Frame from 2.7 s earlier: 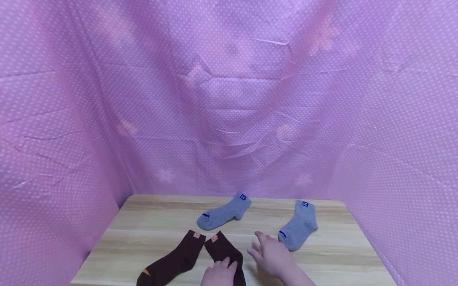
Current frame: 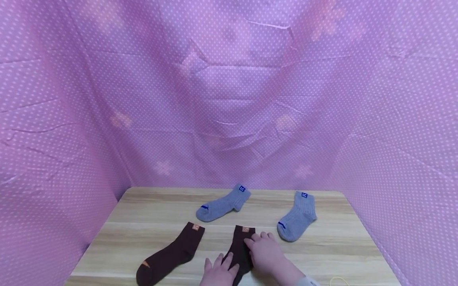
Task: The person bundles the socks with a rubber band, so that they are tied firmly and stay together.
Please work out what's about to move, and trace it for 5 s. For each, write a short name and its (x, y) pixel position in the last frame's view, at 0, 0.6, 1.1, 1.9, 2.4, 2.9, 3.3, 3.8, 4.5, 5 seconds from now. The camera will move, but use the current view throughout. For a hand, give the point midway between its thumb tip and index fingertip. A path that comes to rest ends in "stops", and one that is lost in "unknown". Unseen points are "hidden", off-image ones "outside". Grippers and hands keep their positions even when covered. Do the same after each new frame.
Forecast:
dark brown sock: (239, 254) (237, 261) (237, 260) (237, 259) (237, 260) (237, 262) (238, 263) (238, 262) (240, 266) (241, 267)
left hand: (236, 278) (211, 263) (208, 271) (205, 272) (202, 267) (202, 267) (202, 263) (204, 252) (205, 250) (206, 248)
right hand: (245, 246) (247, 235) (244, 229) (247, 232) (249, 234) (252, 233) (255, 234) (259, 236) (263, 240) (265, 242)

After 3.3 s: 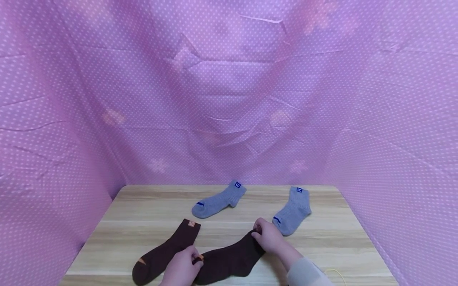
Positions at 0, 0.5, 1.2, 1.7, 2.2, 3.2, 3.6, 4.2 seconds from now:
dark brown sock: (233, 259) (233, 258) (235, 262) (236, 263) (237, 265) (237, 270) (238, 273) (237, 276)
left hand: (198, 260) (199, 249) (200, 247) (201, 245) (203, 247) (203, 255) (204, 258) (205, 262)
right hand: (250, 231) (254, 233) (258, 236) (260, 237) (262, 242) (263, 250) (264, 254) (262, 259)

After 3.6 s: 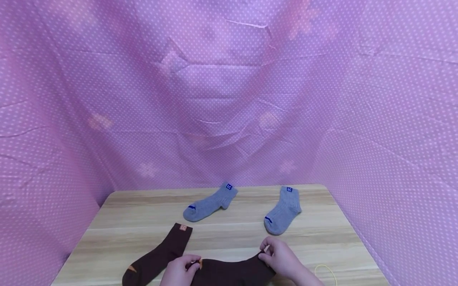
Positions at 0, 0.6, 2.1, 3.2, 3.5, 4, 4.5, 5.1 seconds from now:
left hand: (197, 261) (198, 265) (201, 270) (200, 281) (200, 274) stops
right hand: (256, 253) (255, 258) (254, 263) (257, 270) (255, 270) (256, 270) (257, 269) (261, 271)

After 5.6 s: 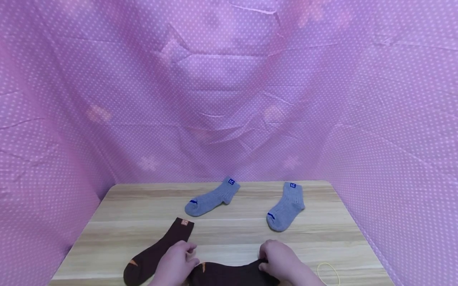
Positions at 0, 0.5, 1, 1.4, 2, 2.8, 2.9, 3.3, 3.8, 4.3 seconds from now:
dark brown sock: (160, 249) (160, 249) (165, 246) (170, 243) (177, 241) (179, 246) (179, 247) (178, 245) (178, 247) (179, 249)
left hand: (195, 253) (192, 250) (196, 252) (197, 251) (201, 250) (153, 246) (150, 247) (146, 246) (147, 251) (149, 259)
right hand: (258, 264) (258, 264) (258, 267) (256, 267) (253, 264) (217, 233) (215, 233) (208, 230) stops

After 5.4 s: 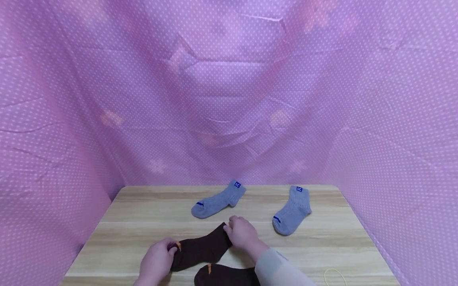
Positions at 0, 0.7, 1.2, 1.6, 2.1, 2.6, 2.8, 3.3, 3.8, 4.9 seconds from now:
dark brown sock: (203, 249) (203, 254) (205, 253) (208, 249) (214, 245) (223, 246) (227, 248) (234, 254) (239, 263) (243, 279)
left hand: (174, 247) (175, 252) (175, 251) (175, 244) (179, 235) (188, 236) (193, 238) (199, 243) (203, 249) (208, 263)
right hand: (224, 223) (223, 229) (227, 229) (227, 228) (235, 222) (244, 223) (250, 224) (259, 231) (264, 240) (266, 258)

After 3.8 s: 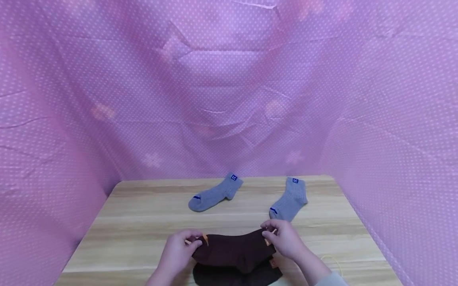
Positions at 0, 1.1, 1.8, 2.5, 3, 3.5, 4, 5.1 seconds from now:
dark brown sock: (234, 250) (237, 265) (241, 272) (240, 272) (239, 269) (243, 271) stops
left hand: (199, 238) (204, 251) (206, 257) (206, 258) (212, 251) (220, 273) (218, 269) (212, 275)
right hand: (258, 229) (260, 245) (262, 253) (258, 252) (261, 245) (268, 258) (265, 253) (269, 256)

